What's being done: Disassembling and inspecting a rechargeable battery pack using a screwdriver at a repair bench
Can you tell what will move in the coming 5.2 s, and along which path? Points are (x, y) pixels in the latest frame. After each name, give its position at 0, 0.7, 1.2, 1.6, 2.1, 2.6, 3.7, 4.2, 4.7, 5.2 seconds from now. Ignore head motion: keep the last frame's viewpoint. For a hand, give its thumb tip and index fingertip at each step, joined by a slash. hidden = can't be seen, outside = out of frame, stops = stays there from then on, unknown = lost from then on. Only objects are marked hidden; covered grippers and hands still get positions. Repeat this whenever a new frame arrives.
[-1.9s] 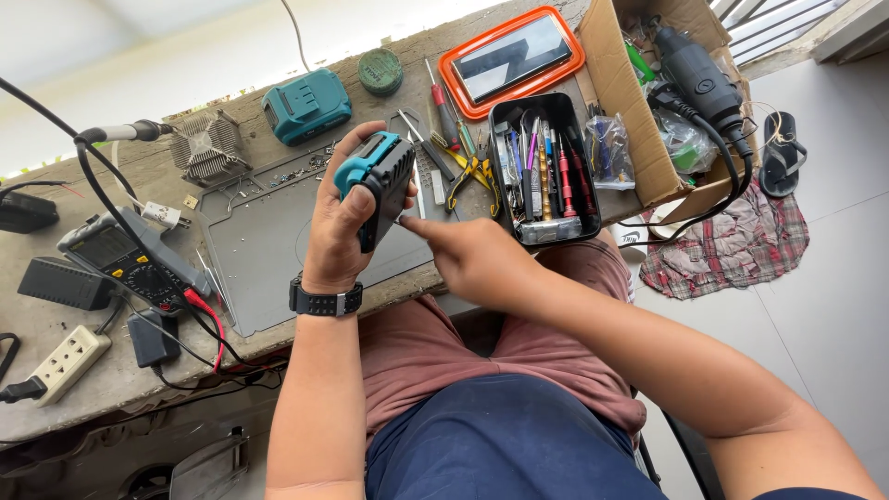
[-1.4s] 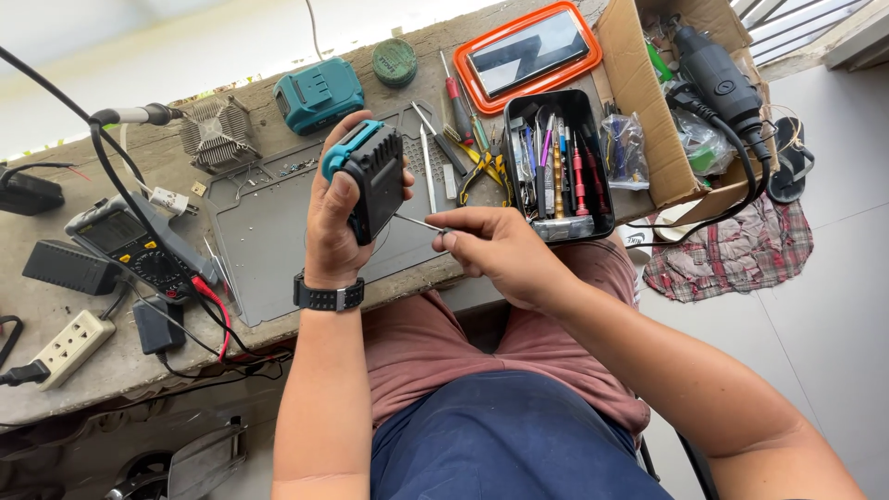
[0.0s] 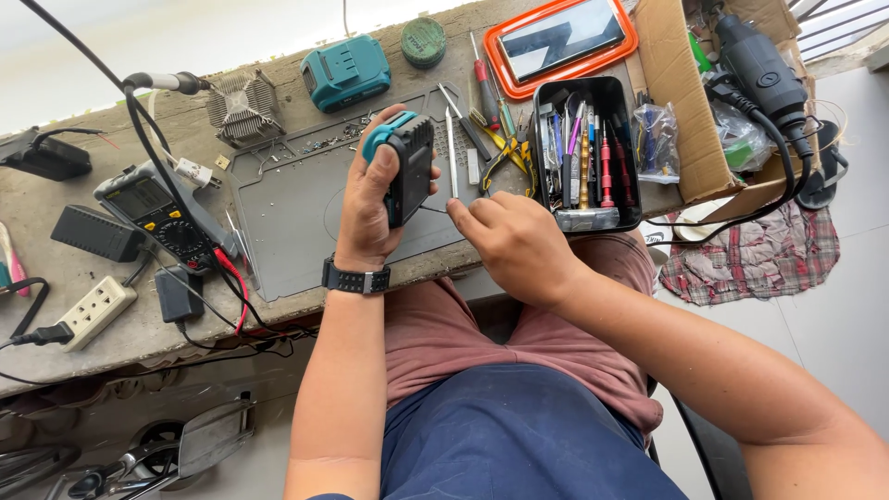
teal battery casing shell: (381, 147) (377, 148) (377, 149) (374, 152) (366, 157) (353, 188) (340, 193) (339, 195) (338, 197) (343, 206)
black battery base with circuit board: (408, 169) (407, 167) (407, 170) (404, 171) (396, 168) (377, 171) (364, 173) (361, 175) (360, 178) (365, 185)
dark-handled screwdriver: (444, 211) (453, 216) (451, 213) (438, 212) (429, 209) (443, 177) (443, 167) (421, 181) (420, 185) (426, 181)
left hand: (386, 150)/(400, 108) (378, 144)/(394, 105) (378, 143)/(393, 108) (376, 143)/(393, 114) (368, 140)/(394, 132) (328, 143)/(387, 142) (310, 150)/(369, 139) (309, 153)/(366, 144) (309, 156)/(365, 149) (313, 164)/(370, 158)
right hand: (477, 221)/(451, 206) (468, 218)/(482, 231) (465, 213)/(488, 222) (456, 212)/(463, 221) (446, 214)/(452, 224) (424, 184)/(423, 155) (424, 171)/(451, 115) (413, 186)/(407, 145) stops

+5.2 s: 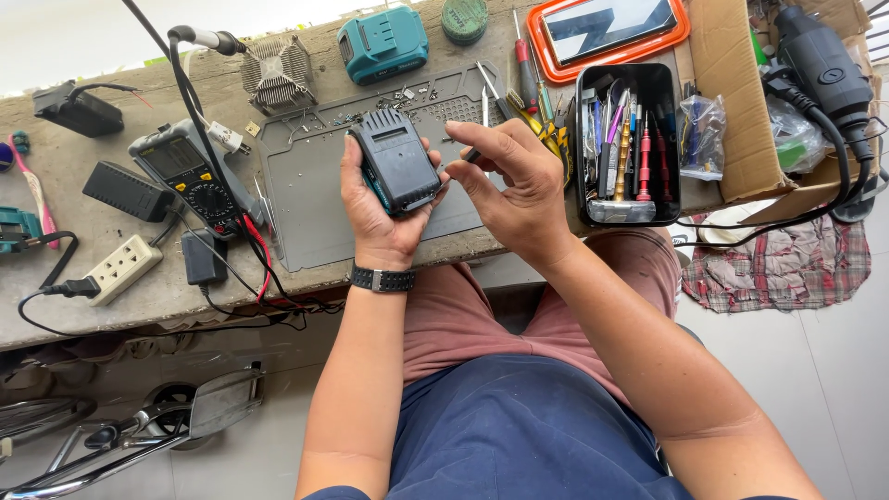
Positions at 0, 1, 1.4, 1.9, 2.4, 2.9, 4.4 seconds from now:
teal battery casing shell: (374, 181) (377, 176) (362, 183) (364, 181) (367, 173) (330, 189) (319, 198)
black battery base with circuit board: (397, 161) (402, 160) (388, 160) (392, 160) (407, 143) (416, 175) (417, 181)
dark-handled screwdriver: (467, 158) (457, 171) (513, 152) (491, 201) (488, 189) (486, 175) (486, 175)
left hand: (348, 136)/(405, 134) (348, 139)/(402, 135) (327, 143)/(379, 135) (348, 146)/(367, 136) (349, 141)/(364, 131) (320, 164)/(316, 157) (579, 253)/(582, 237)
right hand: (456, 161)/(457, 122) (450, 179)/(451, 131) (515, 153)/(529, 151) (490, 205)/(507, 222) (434, 179)/(432, 138) (452, 179)/(437, 173) outside

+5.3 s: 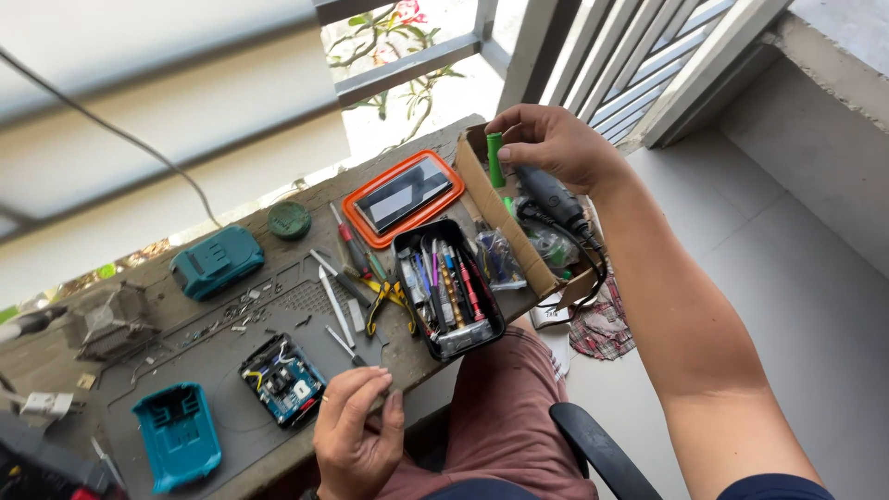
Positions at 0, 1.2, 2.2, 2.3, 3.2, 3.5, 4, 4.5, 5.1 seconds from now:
green cylindrical battery cell: (496, 160) (303, 416) (279, 412) (279, 410) (289, 404) (284, 413) (177, 482) (113, 485) outside
left hand: (394, 391)/(389, 381) (303, 429)/(282, 416) (258, 440)/(251, 422) (262, 435)/(254, 417) (269, 423)/(265, 413) (259, 434)/(257, 421) outside outside outside
right hand: (499, 158)/(487, 136) (321, 424)/(311, 403) (297, 396)/(283, 399) (297, 396)/(284, 399) (316, 383)/(299, 380) (303, 402)/(293, 386) (193, 487)/(179, 478) outside/(125, 498) outside

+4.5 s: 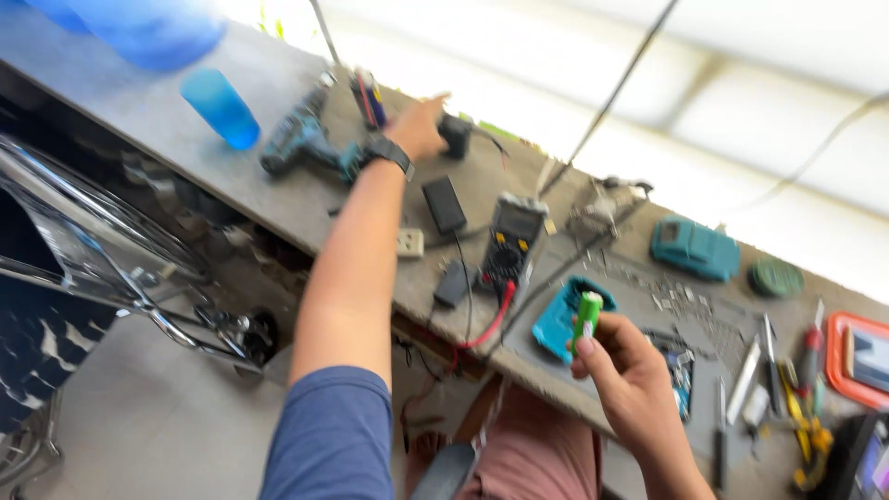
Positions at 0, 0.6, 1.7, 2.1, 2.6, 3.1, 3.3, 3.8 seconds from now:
green cylindrical battery cell: (586, 322) (560, 304) (676, 401) (691, 414) (698, 411) (700, 413) (698, 414) (703, 423)
black wrapped cell pack with wire leads: (453, 135) (447, 178) (644, 390) (687, 414) (676, 399) (685, 400) (683, 402) (701, 408)
left hand: (443, 143)/(450, 91) (439, 179)/(447, 153) (642, 395)/(662, 326) (715, 445)/(727, 352) (711, 421)/(701, 352) (713, 427)/(715, 348) (709, 429)/(720, 350) (720, 452)/(742, 362)
right hand: (584, 343)/(576, 334) (551, 324)/(549, 311) (687, 426)/(685, 398) (695, 436)/(696, 407) (706, 430)/(702, 417) (704, 429)/(701, 413) (705, 432)/(703, 413) (697, 446)/(699, 424)

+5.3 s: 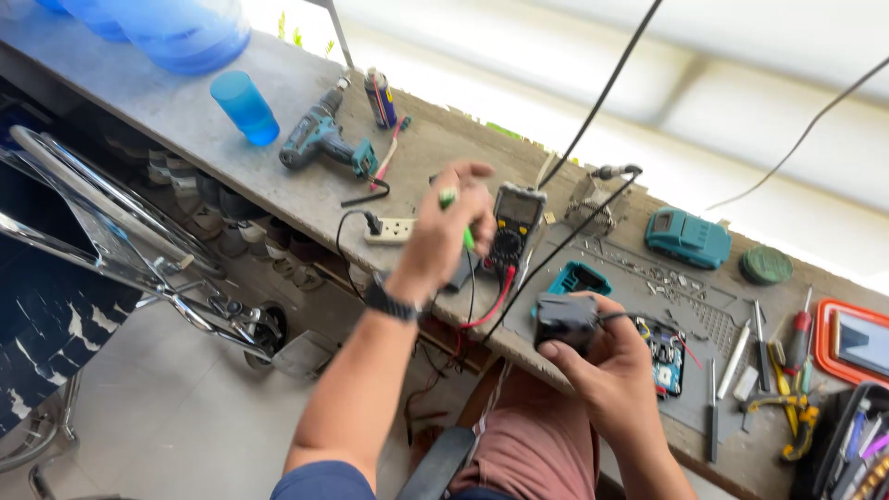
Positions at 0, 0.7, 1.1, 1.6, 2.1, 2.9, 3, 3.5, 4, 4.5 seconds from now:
black battery base with circuit board: (660, 356) (660, 356) (660, 356) (660, 356) (660, 356) (660, 356) (660, 356) (660, 356) (660, 356) (682, 385)
dark-handled screwdriver: (713, 414) (713, 414) (713, 414) (713, 414) (713, 414) (713, 414) (713, 414) (740, 397) (747, 418) (747, 418)
green cylindrical battery cell: (458, 219) (458, 136) (724, 274) outside hidden hidden hidden hidden hidden hidden
black wrapped cell pack with wire leads: (567, 322) (605, 303) (724, 400) outside outside (637, 384) (627, 377) (610, 337) (601, 346) (598, 337)
left hand: (486, 192)/(496, 177) (458, 144)/(461, 134) (721, 285)/(753, 252) outside outside (648, 409)/(644, 366) (634, 391)/(633, 358) (625, 349)/(616, 327) (615, 354)/(608, 334) (613, 339)/(593, 319)
right hand: (546, 346)/(569, 301) (581, 322)/(606, 286) (698, 402)/(753, 393) outside outside (663, 412)/(680, 384) (688, 409)/(693, 389) (747, 426)/(732, 409) (623, 384)/(709, 352) (649, 406)/(748, 393)

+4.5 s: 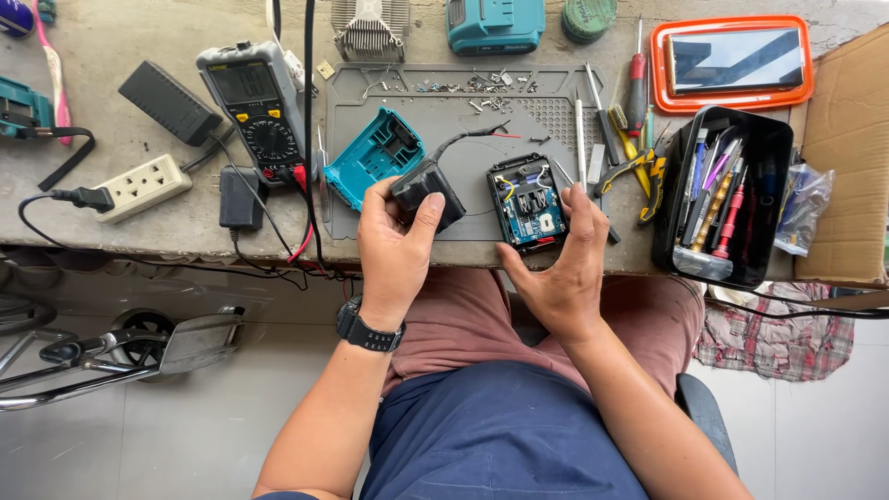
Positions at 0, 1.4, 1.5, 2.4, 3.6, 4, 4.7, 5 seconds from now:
black battery base with circuit board: (528, 203) (530, 204) (529, 203) (510, 172) stops
black wrapped cell pack with wire leads: (425, 196) (374, 152) (374, 152) (362, 165) stops
left hand: (434, 194)/(410, 179) (378, 155)/(341, 128) (378, 159)/(342, 132) (506, 205)/(485, 140) (500, 195)/(485, 136) (500, 196)/(485, 136) (489, 185)/(485, 136) (487, 185)/(485, 136)
right hand: (503, 242)/(580, 187) (501, 246)/(579, 194) (502, 245)/(580, 195) (501, 235)/(588, 175) (516, 213)/(553, 172) stops

